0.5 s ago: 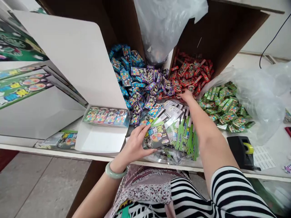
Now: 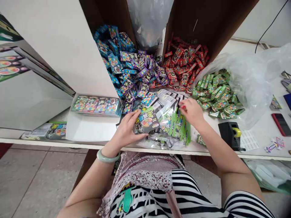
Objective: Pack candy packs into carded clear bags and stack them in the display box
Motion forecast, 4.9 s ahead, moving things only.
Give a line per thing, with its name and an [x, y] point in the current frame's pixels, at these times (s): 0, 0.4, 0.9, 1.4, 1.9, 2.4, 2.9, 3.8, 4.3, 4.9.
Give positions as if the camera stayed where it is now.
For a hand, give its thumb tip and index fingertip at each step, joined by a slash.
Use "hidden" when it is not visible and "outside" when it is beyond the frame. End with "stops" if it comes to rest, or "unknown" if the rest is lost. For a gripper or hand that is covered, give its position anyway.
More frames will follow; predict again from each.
red candy pack: [183, 107] [179, 117] [173, 130] hidden hidden hidden hidden hidden hidden hidden
purple candy pack: hidden hidden hidden hidden [164, 76] [168, 86] [174, 112] [172, 126] [173, 125] [178, 122]
left hand: [147, 133]/[141, 110] [148, 138]/[144, 115] [153, 141]/[153, 118] [155, 139]/[151, 116] [150, 138]/[143, 113] [145, 133]/[138, 110] [146, 136]/[139, 114] [153, 143]/[152, 119] [154, 141]/[151, 117] [154, 141]/[150, 116]
right hand: [179, 108]/[178, 102] [178, 126]/[178, 110] [177, 134]/[168, 126] [167, 135]/[162, 124] [162, 76]/[166, 73] [172, 91]/[172, 91] [176, 121]/[172, 107] [174, 134]/[164, 120] [171, 134]/[165, 119] [176, 131]/[171, 114]

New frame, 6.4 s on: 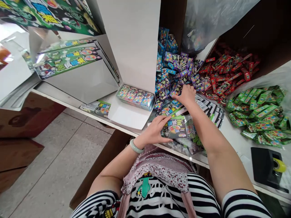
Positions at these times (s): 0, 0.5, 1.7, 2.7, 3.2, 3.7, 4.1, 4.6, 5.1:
purple candy pack: [179, 91] [187, 91] hidden hidden hidden hidden [185, 98] stops
left hand: [172, 142]/[172, 116] [171, 143]/[171, 117] [172, 148]/[172, 119] [171, 153]/[169, 120] [180, 148]/[173, 116] [176, 146]/[170, 118] [171, 135]/[167, 114] [174, 143]/[175, 120] [176, 149]/[181, 125]
right hand: [172, 95]/[182, 88] [193, 91]/[194, 90] [172, 102]/[178, 97] unknown

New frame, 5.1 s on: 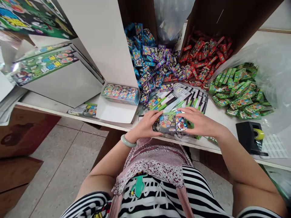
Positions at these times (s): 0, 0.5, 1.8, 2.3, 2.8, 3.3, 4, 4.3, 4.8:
left hand: [163, 135]/[164, 112] [165, 132]/[162, 109] [164, 138]/[165, 126] [162, 137]/[165, 130] [167, 135]/[167, 133] [166, 132]/[166, 133] [169, 137]/[171, 125] [168, 132]/[168, 128] [165, 130]/[166, 126]
right hand: [186, 129]/[176, 118] [178, 128]/[177, 112] unknown

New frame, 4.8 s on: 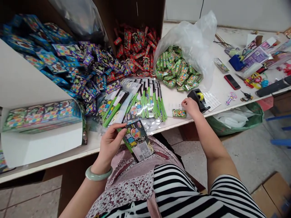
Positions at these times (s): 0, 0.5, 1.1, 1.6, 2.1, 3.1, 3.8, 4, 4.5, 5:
left hand: [126, 129]/[125, 125] [133, 127]/[133, 125] [133, 126]/[130, 125] [103, 150]/[108, 137] [54, 120]/[59, 111] [130, 121]/[127, 114] [115, 112]/[110, 102] [107, 109]/[108, 99] [98, 107]/[98, 99] [119, 125]/[122, 117]
right hand: [182, 104]/[181, 105] [159, 114]/[159, 114] [128, 123]/[130, 124] [128, 124]/[131, 120] [124, 119]/[128, 118] [127, 101]/[127, 91] [120, 99]/[125, 98] [113, 103]/[120, 103] [110, 98]/[111, 82] [129, 114]/[132, 111]

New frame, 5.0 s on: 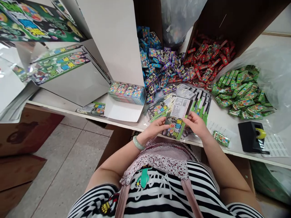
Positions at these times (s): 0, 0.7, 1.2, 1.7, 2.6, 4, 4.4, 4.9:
left hand: [171, 123]/[173, 117] [175, 119]/[174, 119] [176, 120]/[173, 119] [173, 121]/[172, 122] [172, 118]/[171, 117] [178, 122]/[178, 116] [157, 102]/[153, 99] [161, 109]/[154, 99]
right hand: [182, 119]/[182, 116] [188, 124]/[189, 124] [184, 122]/[187, 123] [182, 124]/[183, 124] [227, 130]/[226, 131] [174, 119]/[175, 118] [239, 101]/[250, 96] [231, 106]/[230, 104]

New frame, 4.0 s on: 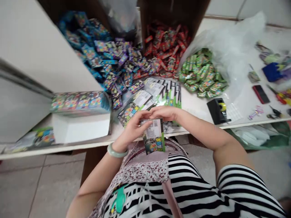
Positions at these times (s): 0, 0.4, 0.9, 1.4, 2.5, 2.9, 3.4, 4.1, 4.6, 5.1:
left hand: [153, 122]/[151, 115] [124, 106]/[120, 103] [134, 112]/[123, 103] [143, 122]/[145, 103] [147, 126]/[142, 103] [151, 130]/[147, 107] [149, 125]/[141, 103] [139, 120]/[127, 99] [141, 123]/[129, 102] [143, 126]/[134, 105]
right hand: [150, 119]/[150, 118] [204, 84]/[211, 77] [200, 90]/[198, 88] [187, 106]/[187, 95] [169, 115]/[164, 105] [170, 124]/[164, 113] [163, 104]/[158, 101] [170, 68]/[170, 69] [171, 95]/[173, 90] [171, 109]/[167, 95]

